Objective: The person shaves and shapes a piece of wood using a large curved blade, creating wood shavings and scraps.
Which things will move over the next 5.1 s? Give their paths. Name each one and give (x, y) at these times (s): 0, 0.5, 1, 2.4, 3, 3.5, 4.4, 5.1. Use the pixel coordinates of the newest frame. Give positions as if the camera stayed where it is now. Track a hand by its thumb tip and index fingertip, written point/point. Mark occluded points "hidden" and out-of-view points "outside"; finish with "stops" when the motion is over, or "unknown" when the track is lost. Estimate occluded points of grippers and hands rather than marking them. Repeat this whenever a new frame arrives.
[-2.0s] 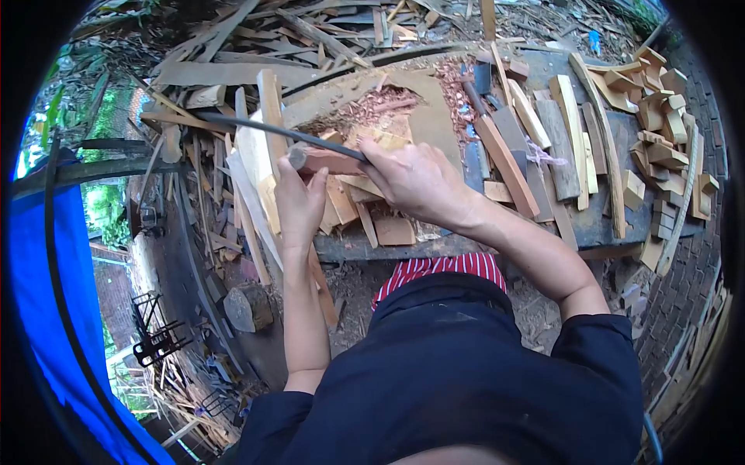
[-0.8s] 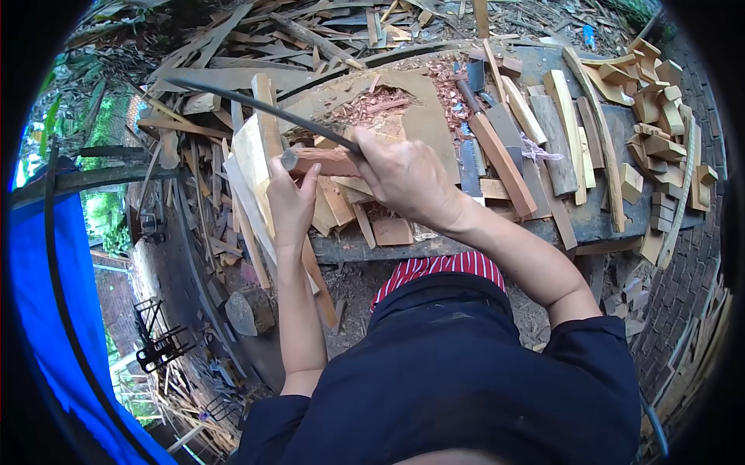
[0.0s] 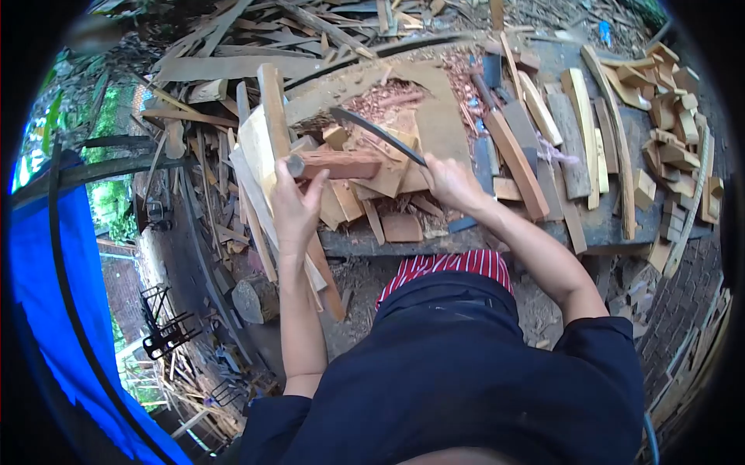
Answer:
large curved blade with long handle: (390, 138) (314, 150) (331, 152) (319, 134) (382, 157) (390, 150) (342, 137) (378, 155)
left hand: (322, 170)/(298, 162) (321, 177)/(301, 164) (323, 175)/(297, 168) (329, 175)/(305, 172) (327, 174)/(305, 170) (322, 152)/(298, 156) (327, 160)/(314, 160) (339, 165)/(319, 156)
right hand: (424, 168)/(428, 163) (385, 172)/(379, 156) (385, 175)/(385, 163) (385, 177)/(388, 167) (412, 183)/(416, 176) (420, 177)/(426, 182) (395, 176)/(404, 171) (410, 185)/(414, 181)

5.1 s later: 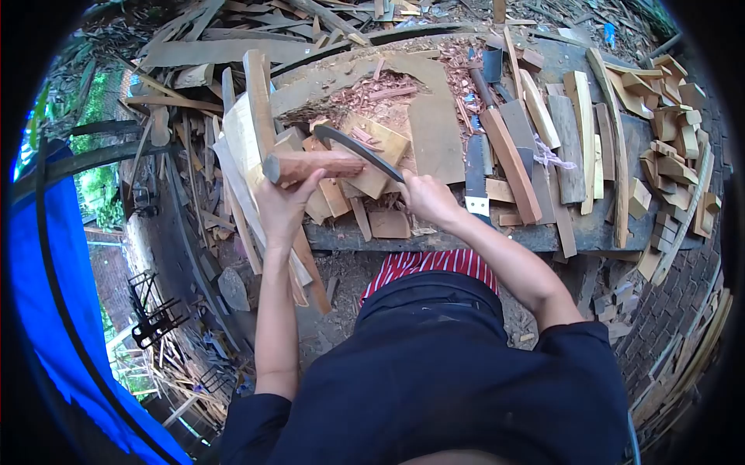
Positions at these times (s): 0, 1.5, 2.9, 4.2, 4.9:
large curved blade with long handle: (367, 153) (359, 157) (340, 173) (340, 173) (371, 177)
reddish tapered wood piece: (314, 165) (312, 167) (305, 218) (329, 206) (274, 176)
left hand: (324, 169)/(303, 158) (321, 171)/(300, 164) (273, 240)/(271, 206) (326, 217)/(346, 207) (261, 189)/(259, 165)
right hand: (400, 187)/(404, 182) (401, 184)/(407, 180) (373, 187)/(368, 170) (338, 255)/(343, 236) (427, 235)/(427, 224)

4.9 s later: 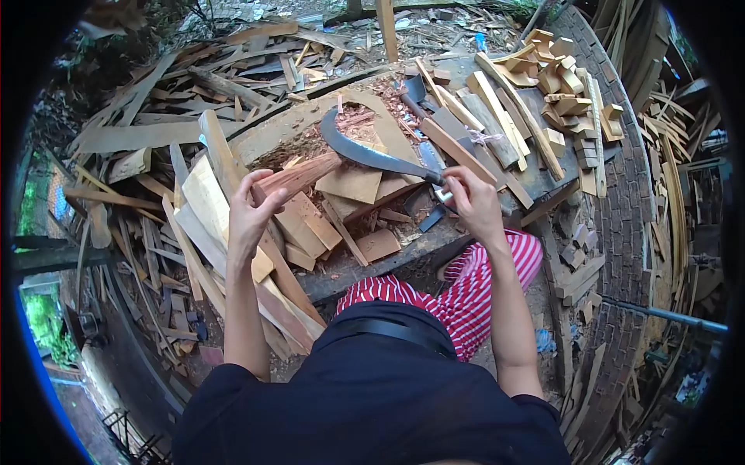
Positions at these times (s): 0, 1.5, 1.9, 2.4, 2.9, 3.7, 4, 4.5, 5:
large curved blade with long handle: (384, 162) (363, 164) (381, 145) (394, 111) (396, 103) (307, 107) (304, 118) (329, 121) (339, 122)
reddish tapered wood piece: (296, 178) (277, 144) (268, 139) (286, 147) (332, 121) (311, 127) (313, 127) (314, 117) (309, 114)
left hand: (286, 190)/(274, 174) (248, 154)/(221, 148) (247, 155)/(210, 149) (270, 157)/(230, 153) (323, 132)/(282, 113) (312, 138)/(290, 140) (316, 139)/(293, 145) (312, 120)/(284, 123) (304, 111)/(278, 121)
right hand: (453, 178)/(446, 175) (403, 179)/(402, 156) (412, 159)/(418, 154) (420, 136)/(419, 145) (421, 131)/(422, 137) (362, 123)/(360, 111) (357, 132)/(357, 123) (366, 133)/(365, 127) (371, 140)/(369, 133)

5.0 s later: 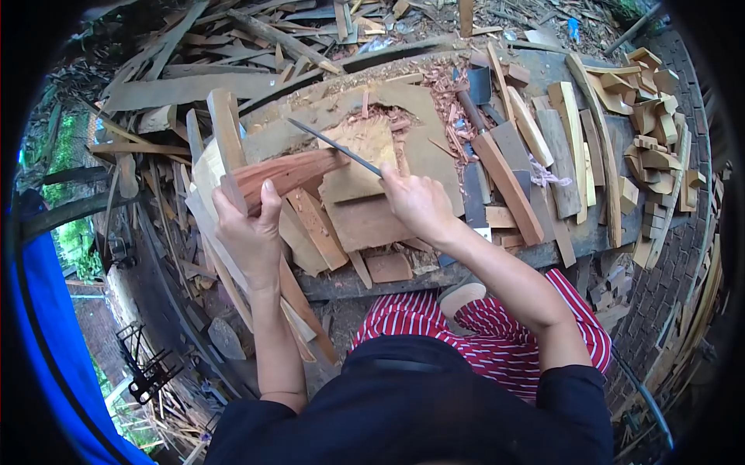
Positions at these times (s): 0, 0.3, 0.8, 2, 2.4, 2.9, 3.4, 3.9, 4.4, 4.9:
large curved blade with long handle: (347, 151) (359, 154) (343, 100) (284, 189) (306, 183) (228, 209) (278, 233) (345, 183) (276, 195) (285, 194)
reddish tapered wood piece: (283, 173) (283, 174) (278, 200) (269, 240) (265, 232) (275, 242) (285, 245) (286, 239) (278, 228) (280, 237)
left hand: (270, 177)/(243, 182) (277, 174)/(250, 182) (275, 211)/(255, 212) (280, 246)/(240, 236) (264, 244)/(235, 242) (288, 256)/(247, 246) (297, 266)/(255, 254) (296, 260)/(254, 250) (288, 246)/(248, 223) (293, 259)/(250, 236)
right hand: (385, 185)/(386, 173) (403, 182)/(399, 168) (383, 142)/(379, 113) (345, 226)/(358, 219) (364, 211)/(373, 202) (317, 241)/(329, 223) (361, 249)/(362, 239) (391, 213)/(391, 204) (358, 228)/(360, 206) (362, 233)/(367, 219)

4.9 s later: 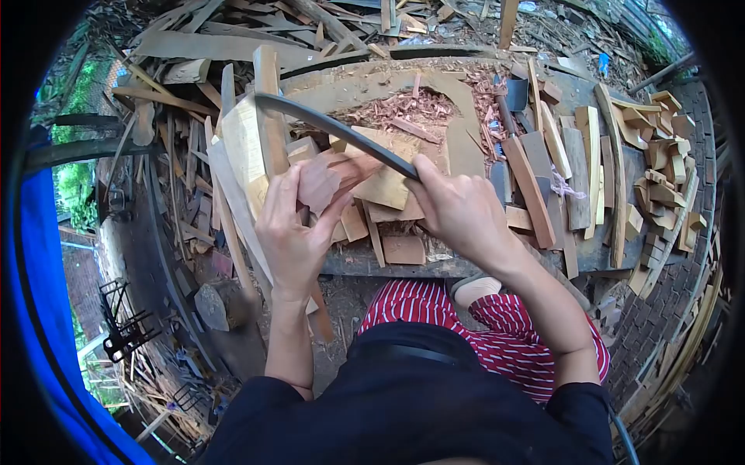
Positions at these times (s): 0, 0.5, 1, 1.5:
large curved blade with long handle: (349, 136) (332, 135) (358, 152) (395, 152)
left hand: (345, 200)/(306, 168) (348, 202)/(321, 161) (339, 202)/(304, 167) (336, 199)/(299, 167)
right hand: (419, 188)/(424, 176) (404, 192)/(411, 170) (410, 192)/(417, 180) (423, 186)/(428, 178)

